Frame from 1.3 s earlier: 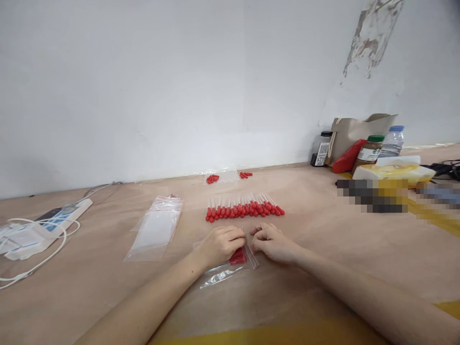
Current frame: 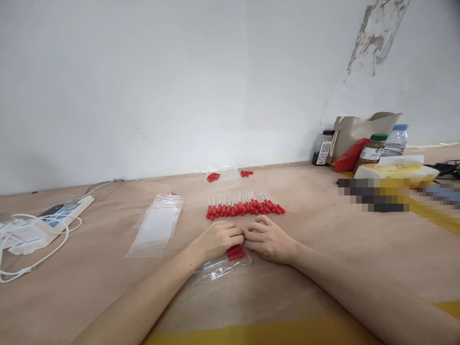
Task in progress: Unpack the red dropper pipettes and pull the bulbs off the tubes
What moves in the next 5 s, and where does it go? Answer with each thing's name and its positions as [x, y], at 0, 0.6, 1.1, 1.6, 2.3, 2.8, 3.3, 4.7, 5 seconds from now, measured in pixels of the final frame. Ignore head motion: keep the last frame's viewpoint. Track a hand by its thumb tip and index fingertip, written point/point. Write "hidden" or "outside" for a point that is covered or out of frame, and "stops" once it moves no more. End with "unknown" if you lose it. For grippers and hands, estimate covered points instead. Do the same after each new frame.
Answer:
clear zip bag: [224, 263] [220, 257] [225, 249] [229, 245] [232, 246] [232, 245] [231, 243] stops
small bunch of red droppers: hidden hidden hidden hidden [248, 238] [251, 238] [254, 231] [276, 200] [276, 202]
left hand: [242, 240]/[238, 243] [231, 232]/[239, 236] [225, 259]/[231, 236] [235, 254]/[240, 231] [235, 252]/[240, 235] [234, 251]/[239, 235] [232, 250]/[238, 235] stops
right hand: [249, 238]/[251, 248] [253, 242]/[245, 246] [243, 248]/[233, 234] [253, 256]/[248, 239] [254, 248]/[250, 238] [255, 246]/[256, 241] [261, 235]/[257, 228] [278, 206]/[277, 202] [282, 200]/[280, 197]

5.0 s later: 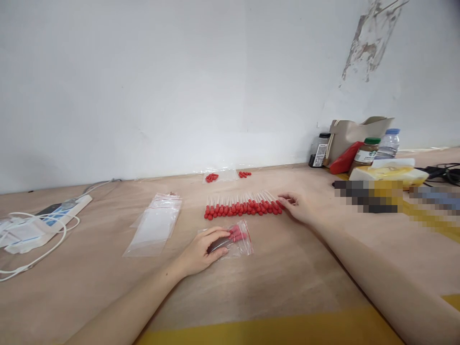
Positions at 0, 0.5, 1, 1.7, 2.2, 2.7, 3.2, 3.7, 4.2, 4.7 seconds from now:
small bunch of red droppers: [232, 236] [232, 236] [233, 236] [235, 246] [244, 246] [251, 241] [257, 233] [285, 185] [272, 197] [272, 200]
left hand: [227, 249]/[233, 235] [226, 249]/[232, 233] [227, 253]/[233, 231] [231, 258]/[234, 233] [231, 262]/[237, 236] [231, 261]/[237, 235] [223, 256]/[233, 239] stops
right hand: [279, 201]/[277, 198] [278, 202]/[277, 202] [254, 235]/[253, 235] [245, 257]/[246, 238] [252, 258]/[248, 243] [259, 252]/[254, 242] [262, 228]/[259, 222] [291, 184]/[293, 183] [273, 195]/[275, 195] [273, 200]/[272, 199]

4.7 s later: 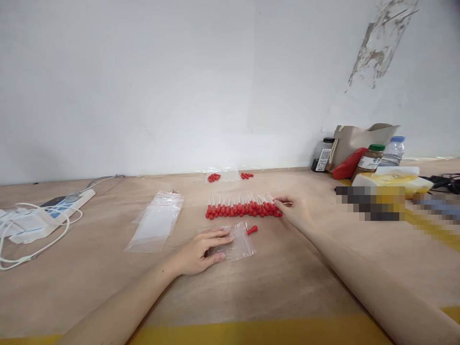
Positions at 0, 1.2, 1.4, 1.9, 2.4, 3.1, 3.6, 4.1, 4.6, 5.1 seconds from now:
clear zip bag: [230, 243] [230, 244] [230, 245] [228, 246] [223, 249] [156, 226] [147, 234] stops
red-bulb dropper pipette: [250, 232] [250, 232] [250, 233] [276, 191] [272, 203] [275, 205] [275, 205] hidden hidden hidden
red rubber dropper bulb: hidden hidden hidden hidden hidden hidden hidden hidden [225, 208] [219, 229]
clear dropper tube: hidden hidden hidden hidden hidden hidden hidden hidden [226, 197] [236, 224]
left hand: [224, 255]/[234, 239] [224, 257]/[231, 236] [223, 257]/[233, 237] [227, 252]/[235, 237] [221, 233]/[220, 232] [154, 214]/[147, 212] [210, 243]/[218, 226] [223, 233]/[225, 230] [234, 206]/[230, 209] [214, 232]/[217, 231]
right hand: [275, 202]/[274, 201] [264, 217]/[263, 217] [254, 235]/[251, 233] [282, 191]/[284, 192] [265, 203]/[266, 206] [253, 231]/[248, 230] [252, 246]/[238, 234] [253, 245]/[242, 232] [253, 245]/[242, 232] [251, 238]/[245, 222]

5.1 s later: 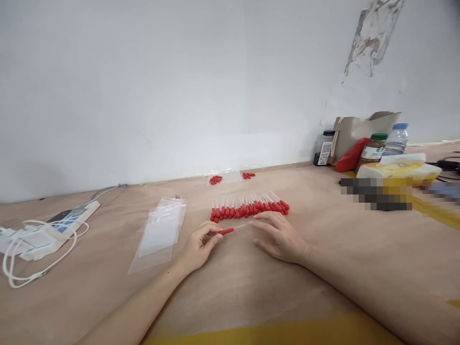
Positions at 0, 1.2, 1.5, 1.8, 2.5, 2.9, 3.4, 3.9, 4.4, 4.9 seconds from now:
red rubber dropper bulb: [225, 232] [233, 243] [233, 244] [224, 238] [214, 234] [221, 231] stops
clear dropper tube: [242, 226] [246, 242] [246, 242] [255, 233] [255, 224] [260, 232] stops
red rubber dropper bulb: hidden hidden hidden hidden hidden hidden [235, 209] [229, 217] [234, 238] [237, 247]
clear dropper tube: hidden hidden hidden hidden hidden hidden hidden [244, 200] [252, 237] [250, 246]
left hand: [220, 236]/[224, 235] [232, 241]/[233, 249] [231, 241]/[232, 251] [223, 239]/[224, 246] [220, 233]/[223, 232] [221, 236]/[225, 231] [245, 210]/[238, 210] [232, 218]/[230, 220] [235, 243]/[235, 235] [236, 250]/[238, 249]
right hand: [258, 239]/[251, 223] [250, 241]/[249, 243] [250, 243]/[250, 245] [259, 236]/[257, 239] [257, 228]/[257, 233] [249, 244]/[250, 231] [257, 231]/[259, 228] [264, 219]/[265, 202] [254, 238]/[249, 235] [257, 246]/[255, 247]

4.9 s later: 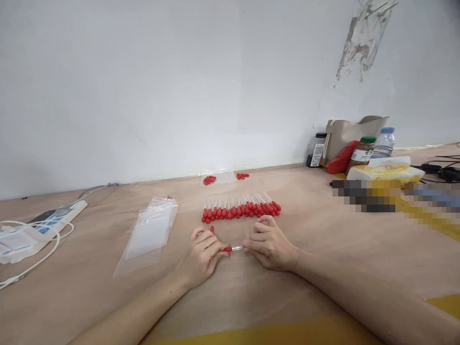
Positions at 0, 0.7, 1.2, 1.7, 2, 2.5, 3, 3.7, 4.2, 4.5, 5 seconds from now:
red rubber dropper bulb: [227, 249] [198, 228] [204, 230] stops
clear dropper tube: [239, 248] [251, 221] [249, 226] [250, 234] stops
red rubber dropper bulb: hidden hidden hidden hidden hidden [234, 212] [228, 233] [232, 250] [230, 248] [190, 219] [192, 230]
clear dropper tube: hidden hidden hidden hidden hidden hidden [243, 224] [242, 250] [238, 247] [252, 220] [254, 226]
left hand: [226, 252]/[228, 251] [197, 231]/[202, 224] [208, 231]/[207, 229] [206, 231]/[206, 229] [216, 227]/[216, 222] [240, 212]/[237, 210] [222, 237]/[224, 236] [231, 255]/[234, 249] [217, 246]/[224, 247] [187, 222]/[192, 219] [200, 228]/[199, 230]
right hand: [247, 247]/[245, 249] [260, 226]/[251, 224] [253, 228]/[254, 230] [244, 247]/[246, 226] [251, 233]/[256, 228] [260, 216]/[267, 229] [251, 230]/[246, 213] [245, 250]/[245, 251] [248, 244]/[248, 246] [260, 221]/[256, 222] [261, 229]/[257, 233]

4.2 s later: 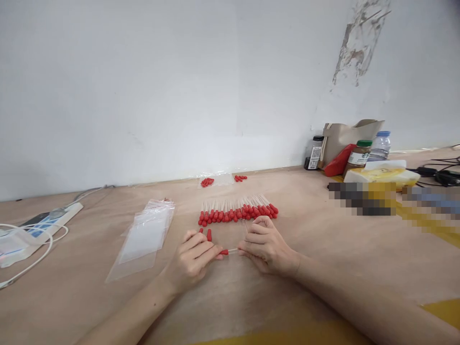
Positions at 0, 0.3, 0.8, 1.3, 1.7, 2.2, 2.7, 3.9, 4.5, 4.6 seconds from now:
red rubber dropper bulb: [224, 252] [185, 222] [186, 234] [187, 233] [186, 235] [184, 238] stops
clear dropper tube: [234, 250] [248, 222] [250, 229] [252, 236] [252, 237] [247, 238] stops
red rubber dropper bulb: hidden hidden hidden hidden [232, 213] [234, 204] [215, 231] [205, 231] [193, 232] [193, 233]
clear dropper tube: hidden hidden hidden hidden hidden [242, 198] [229, 216] [245, 230] [249, 227] [249, 229]
left hand: [213, 250]/[220, 250] [183, 224]/[188, 221] [196, 231]/[195, 232] [196, 228]/[194, 230] [240, 216]/[239, 209] [240, 202]/[243, 203] [210, 240]/[214, 235] [200, 235]/[205, 229] [197, 234]/[195, 229] [196, 232]/[194, 229]
right hand: [244, 248]/[244, 250] [257, 223]/[252, 224] [258, 232]/[254, 236] [255, 230]/[253, 231] [256, 258]/[254, 241] [247, 257]/[247, 238] [247, 234]/[249, 218] [259, 231]/[253, 231] [256, 229]/[253, 232] [256, 228]/[253, 232]

